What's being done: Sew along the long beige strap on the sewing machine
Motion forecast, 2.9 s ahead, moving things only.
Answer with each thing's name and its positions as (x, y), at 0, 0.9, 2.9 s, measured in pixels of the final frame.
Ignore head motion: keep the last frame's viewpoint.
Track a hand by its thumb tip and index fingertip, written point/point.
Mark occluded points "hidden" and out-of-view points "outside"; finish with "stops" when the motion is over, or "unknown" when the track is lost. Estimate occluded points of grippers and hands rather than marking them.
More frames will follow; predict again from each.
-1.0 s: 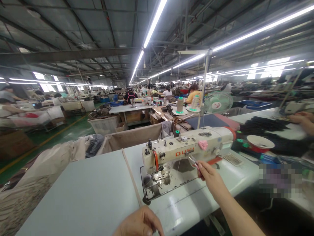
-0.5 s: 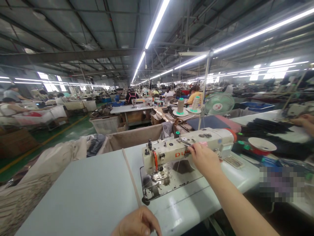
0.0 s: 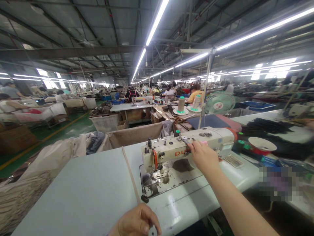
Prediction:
pink thread snips: (187, 142) (157, 210) hidden
small metal bobbin: (153, 231) (139, 186) hidden
left hand: (147, 228)/(158, 229) (138, 187)/(142, 182) unknown
right hand: (190, 144)/(193, 149) (158, 209)/(166, 220) unknown

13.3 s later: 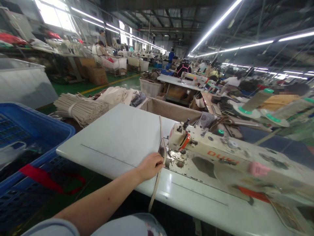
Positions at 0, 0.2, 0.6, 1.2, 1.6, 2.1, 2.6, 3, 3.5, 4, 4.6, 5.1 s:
long beige strap: (162, 162) (161, 162) (158, 160) (155, 159) (153, 158) (152, 157) (153, 158) (151, 159) (153, 162) (165, 164) (167, 163) (167, 162)
pink thread snips: hidden hidden hidden (167, 164) (165, 166) (161, 169) (197, 184) stops
left hand: (163, 165)/(160, 166) (163, 164)/(159, 166) (159, 159)/(157, 160) (159, 156)/(157, 156) (157, 153)/(157, 153) (155, 150)/(155, 151) (158, 151)/(157, 152) (154, 148)/(154, 149) (159, 156)/(158, 157) (160, 155)/(159, 156) (162, 153)/(163, 156) (163, 155)/(170, 152)

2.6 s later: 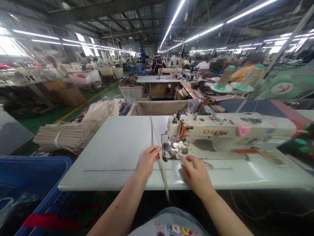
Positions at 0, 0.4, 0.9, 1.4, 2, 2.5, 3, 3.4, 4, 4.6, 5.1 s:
long beige strap: (160, 155) (158, 157) (161, 159) (172, 157) (174, 155) (173, 154) (172, 155) (174, 155) (175, 156) (174, 152) (175, 152)
left hand: (162, 147)/(161, 149) (157, 147)/(158, 148) (164, 152)/(164, 153) (165, 151)/(164, 152) (166, 148)/(167, 150) (167, 150)/(172, 145) (167, 151)/(170, 151) (165, 149)/(166, 151) (164, 146)/(164, 148) (164, 147)/(165, 147) (178, 172)/(175, 166)
right hand: (185, 164)/(181, 156) (161, 174)/(156, 170) (165, 174)/(159, 170) (174, 165)/(169, 160) (174, 160)/(171, 153) (174, 159)/(171, 152) (174, 159)/(171, 152) (173, 161)/(171, 152) (173, 168)/(172, 160) (175, 167)/(173, 158) (180, 165)/(173, 158)

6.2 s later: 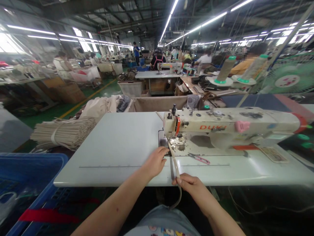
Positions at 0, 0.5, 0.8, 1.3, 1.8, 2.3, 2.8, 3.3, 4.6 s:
pink thread snips: (200, 159) (200, 159) (200, 159) (200, 159) (200, 159) (200, 159) (200, 159) (200, 159) (214, 140)
left hand: (165, 158)/(171, 150) (171, 158)/(173, 155) (171, 158)/(174, 155) (171, 157)/(174, 150) (171, 157)/(173, 156) (171, 158)/(172, 157) (171, 158)/(172, 155) (171, 157)/(174, 150) (167, 157)/(174, 154)
right hand: (176, 178)/(173, 184) (179, 195)/(177, 211) (177, 196)/(176, 210) (177, 196)/(175, 211) (175, 196)/(173, 198) (176, 193)/(174, 202) (177, 194)/(176, 210) (176, 193)/(176, 209) (221, 142)/(213, 142)

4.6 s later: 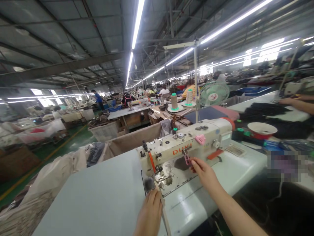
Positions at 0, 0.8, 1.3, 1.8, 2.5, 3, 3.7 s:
long beige strap: (163, 208) (163, 201) (156, 182) (159, 194) (163, 204) stops
left hand: (156, 201)/(162, 191) (159, 200)/(162, 188) (165, 198)/(162, 184) (159, 198)/(160, 187) (160, 199)/(161, 192) stops
right hand: (192, 159)/(188, 161) (173, 136)/(174, 133) unknown

